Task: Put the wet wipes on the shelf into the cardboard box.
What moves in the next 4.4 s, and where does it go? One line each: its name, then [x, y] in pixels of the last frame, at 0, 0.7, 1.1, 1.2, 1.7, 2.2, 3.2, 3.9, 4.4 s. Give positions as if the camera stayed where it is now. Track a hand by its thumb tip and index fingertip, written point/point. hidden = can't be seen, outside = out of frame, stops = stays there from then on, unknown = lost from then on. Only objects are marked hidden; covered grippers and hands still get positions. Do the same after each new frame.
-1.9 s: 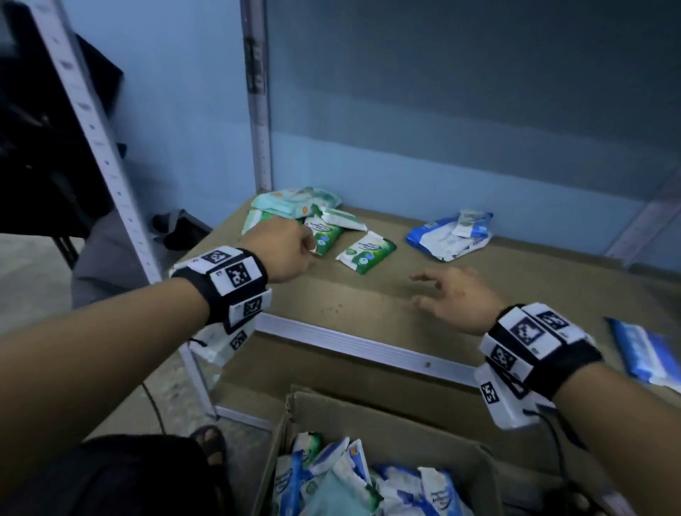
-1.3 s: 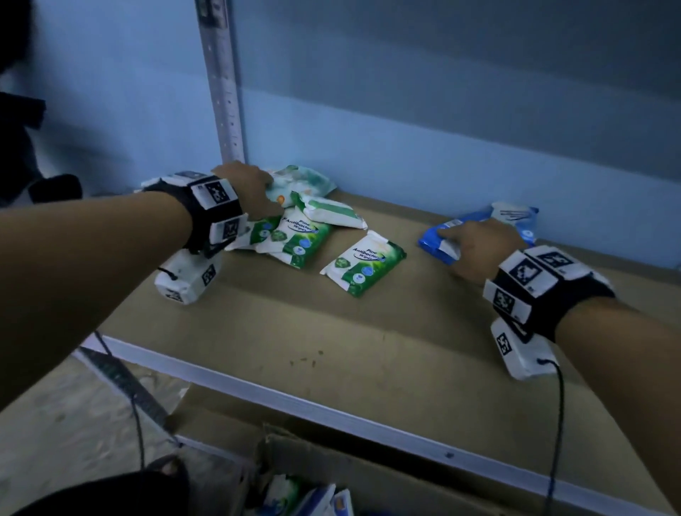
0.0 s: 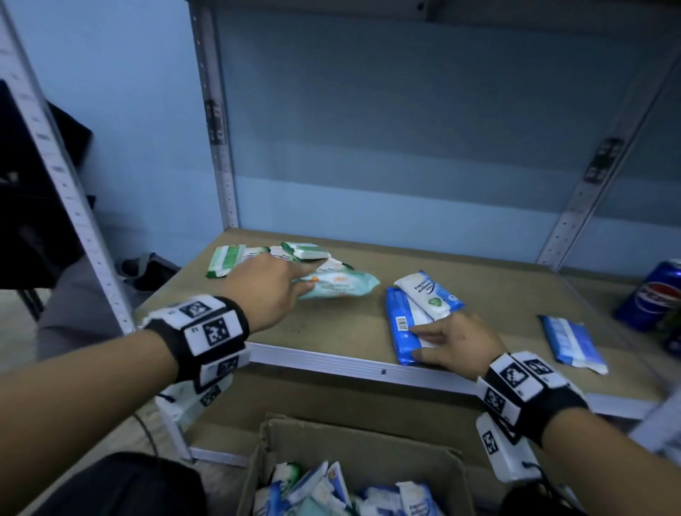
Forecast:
large mint green wipes pack: [335, 283] [341, 317] [340, 317] [339, 318] [338, 337] [341, 456] [296, 491] [296, 486] [296, 484]
large blue and white Antabax wipes pack: [413, 322] [424, 328] [414, 324] [412, 321] [418, 371] [416, 507] outside outside outside
small white and blue wipes pack: [429, 295] [456, 300] [469, 313] stops
left hand: [312, 280]/[318, 264] [336, 342]/[314, 313] [341, 350]/[312, 313] [341, 353]/[311, 316] [326, 382]/[307, 338] outside/[313, 460] outside/[283, 487] outside/[288, 493] [383, 470]/[383, 450]
right hand: [412, 354]/[408, 330] [454, 318]/[453, 322] [406, 318]/[439, 304] [389, 336]/[432, 313] [412, 415]/[437, 355] outside/[432, 478] outside outside [482, 456]/[483, 407]

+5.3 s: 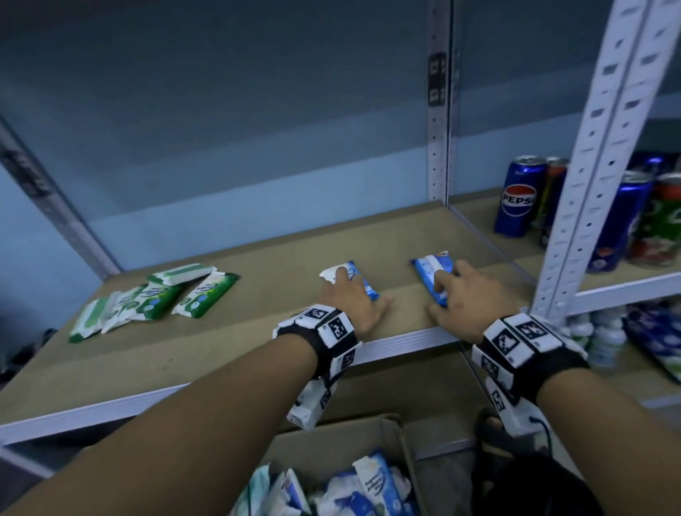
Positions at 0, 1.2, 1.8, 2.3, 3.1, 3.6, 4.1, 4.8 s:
small white and blue wipes pack: [349, 280] [197, 324] [173, 285] [112, 340] [124, 341] [123, 343] [129, 359] [235, 494]
small blue wipes pack: [434, 275] [305, 314] [242, 272] [214, 279] [216, 279] [228, 295] [238, 331] [321, 476]
small green and white wipes pack: [204, 294] [204, 294] [204, 294] [197, 307] [205, 308] [208, 325] [213, 370] [263, 505]
small green and white wipes pack: [152, 302] [152, 302] [127, 328] [102, 354] [99, 359] [92, 362] [101, 380] outside
left hand: [389, 294]/[356, 286] [176, 352]/[158, 326] [159, 311]/[133, 290] [82, 369]/[58, 346] [90, 374]/[57, 355] [92, 378]/[55, 360] [91, 402]/[61, 375] outside/[189, 513]
right hand: [430, 303]/[438, 290] [277, 339]/[280, 314] [210, 280]/[218, 270] [176, 302]/[188, 291] [183, 310]/[187, 289] [196, 328]/[192, 310] [205, 371]/[199, 351] outside

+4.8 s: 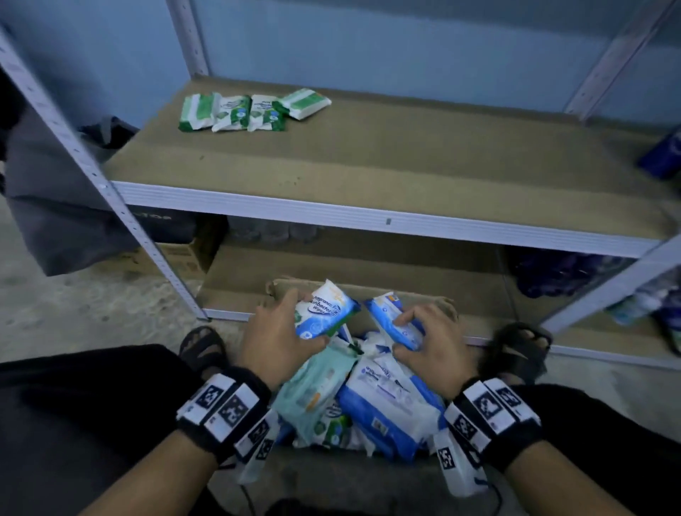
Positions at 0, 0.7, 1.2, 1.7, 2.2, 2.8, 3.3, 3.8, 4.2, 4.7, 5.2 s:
small white and blue wipes pack: [323, 311] [334, 390] [352, 345] [361, 324] stops
small blue wipes pack: [395, 320] [386, 400] [420, 358] [420, 358] [420, 358] [420, 358] hidden hidden hidden hidden hidden
small green and white wipes pack: [371, 322] [384, 430] [376, 421] stops
small green and white wipes pack: [290, 308] [330, 422] [333, 411] stops
small green and white wipes pack: [199, 111] [199, 111] [199, 111] [199, 111] [199, 111] [199, 111] [202, 117] [206, 125] [209, 131] [221, 144] [205, 135]
small green and white wipes pack: [231, 113] [231, 113] [231, 113] [231, 113] [231, 113] [231, 113] [239, 112] [239, 117] [251, 147] [253, 163] [247, 160]
small green and white wipes pack: [266, 114] [266, 114] [266, 114] [266, 114] [266, 114] [266, 114] [266, 114] [267, 117] [286, 149] [297, 167] [294, 154]
small green and white wipes pack: [303, 103] [303, 103] [303, 103] [303, 103] [303, 103] [303, 103] [291, 105] [294, 94] [314, 122] [320, 134] [307, 122]
left hand: [328, 341]/[312, 306] [342, 412]/[327, 378] [362, 374]/[347, 344] [353, 404]/[355, 353] [325, 350]/[324, 317] [238, 169]/[234, 149] [228, 126]/[220, 103] [227, 127]/[225, 114] [241, 165]/[247, 136] [237, 162]/[227, 155] [208, 151]/[204, 129]
right hand: [396, 353]/[398, 334] [390, 422]/[389, 400] [386, 412]/[389, 379] [376, 424]/[383, 385] [369, 357]/[373, 331] [322, 194]/[321, 172] [287, 130]/[278, 106] [270, 127]/[256, 113] [292, 164]/[275, 148] [275, 174]/[302, 182] [291, 162]/[298, 153]

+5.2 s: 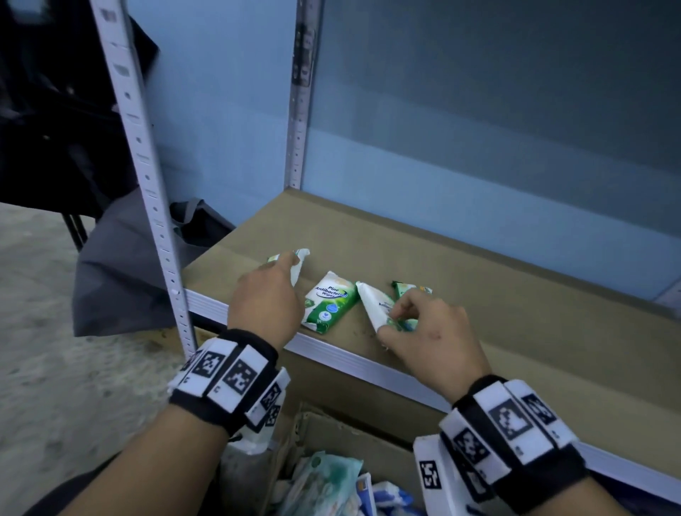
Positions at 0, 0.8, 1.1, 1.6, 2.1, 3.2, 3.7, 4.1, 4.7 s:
small green and white wipes pack: [293, 264] [345, 291] [345, 289] [349, 300] [399, 438] outside outside stops
small green and white wipes pack: [329, 302] hidden hidden hidden [412, 405] outside outside stops
small green and white wipes pack: [381, 310] [408, 295] [409, 297] [415, 318] [470, 419] outside hidden hidden hidden
small green and white wipes pack: [411, 291] [406, 323] [406, 323] [410, 333] [459, 440] outside outside stops
open cardboard box: [356, 470] [356, 470] [356, 470] [356, 470] [356, 470] [356, 470] [356, 470] outside outside
left hand: [293, 287]/[295, 262] [348, 310]/[332, 265] [346, 305]/[327, 277] [344, 328]/[331, 285] [389, 466]/[376, 398] outside/[384, 486] outside/[294, 495] outside/[264, 485] outside/[272, 501]
right hand: [383, 329]/[392, 319] [398, 307]/[417, 290] [395, 312]/[419, 292] [415, 343]/[422, 318] [465, 468]/[482, 433] outside outside outside outside

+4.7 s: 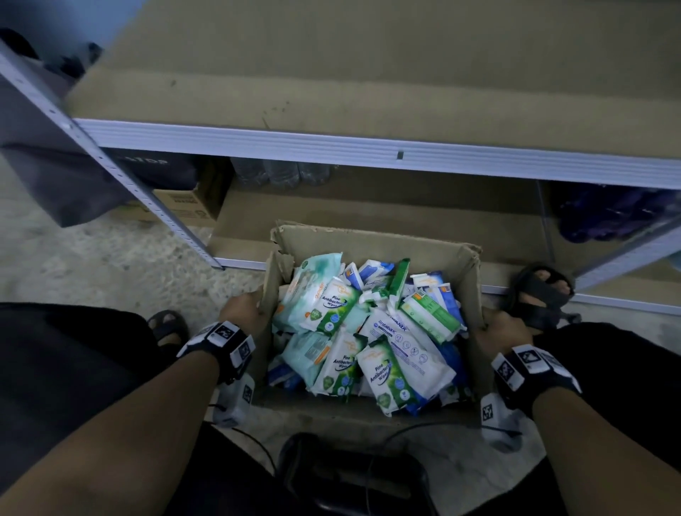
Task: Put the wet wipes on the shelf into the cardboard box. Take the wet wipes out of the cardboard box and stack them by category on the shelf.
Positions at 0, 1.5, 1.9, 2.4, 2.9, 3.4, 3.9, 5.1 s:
large blue and white Antabax wipes pack: [410, 353] [410, 353] [410, 353] [410, 353] [410, 353] [334, 377] [358, 326] [400, 329]
large blue and white Antabax wipes pack: hidden hidden hidden hidden hidden hidden [344, 385] [365, 380]
open cardboard box: [372, 325] [272, 379] [285, 380] [284, 380] [287, 368] stops
left hand: [267, 309]/[269, 292] [188, 401]/[174, 356] [187, 395]/[175, 349] [182, 400]/[170, 354] [217, 369]/[213, 342] [244, 387]/[241, 366] [230, 370]/[213, 345] [346, 353]/[324, 350]
right hand: [467, 323]/[470, 323] [391, 322]/[389, 291] [400, 336]/[398, 297] [401, 326]/[402, 303] [345, 380]/[349, 366] [345, 383]/[357, 371] [376, 331]/[377, 319] [411, 339]/[426, 328]

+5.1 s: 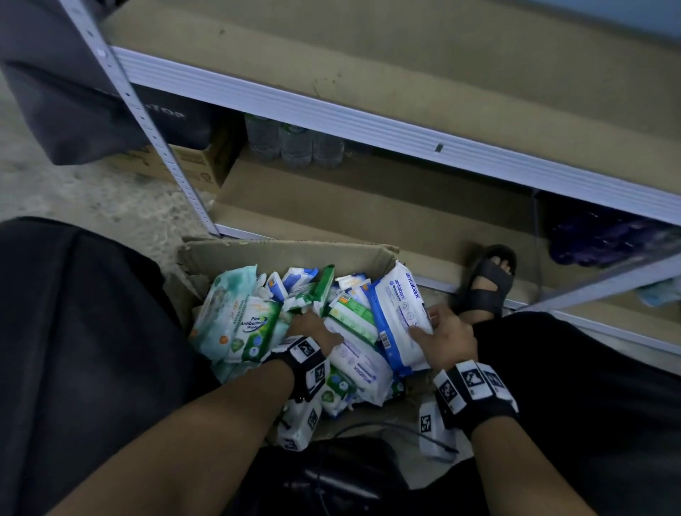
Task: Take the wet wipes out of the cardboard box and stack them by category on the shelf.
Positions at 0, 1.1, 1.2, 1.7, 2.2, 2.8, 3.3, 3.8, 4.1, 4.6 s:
large blue and white Antabax wipes pack: [400, 318] [389, 312] [383, 307] [349, 285] [348, 317] [346, 322] [343, 322] [340, 323] [342, 323] [345, 310]
large blue and white Antabax wipes pack: [360, 362] [351, 354] [332, 340] [208, 279] [267, 332] [271, 321] [258, 319] [251, 342] [250, 343] [257, 332]
left hand: [343, 335]/[320, 329] [344, 336]/[328, 317] [330, 321]/[321, 298] [227, 262]/[230, 235] [284, 355]/[288, 310] [277, 345]/[255, 296] [275, 328]/[230, 297] [272, 348]/[261, 289] [260, 365]/[255, 295] [276, 320]/[216, 292]
right hand: [411, 328]/[425, 320] [402, 321]/[407, 307] [397, 318]/[400, 302] [371, 301]/[365, 285] [349, 345]/[354, 321] [352, 337]/[368, 302] [335, 343]/[362, 307] [335, 343]/[357, 296] [330, 340]/[359, 296] [340, 296]/[381, 284]

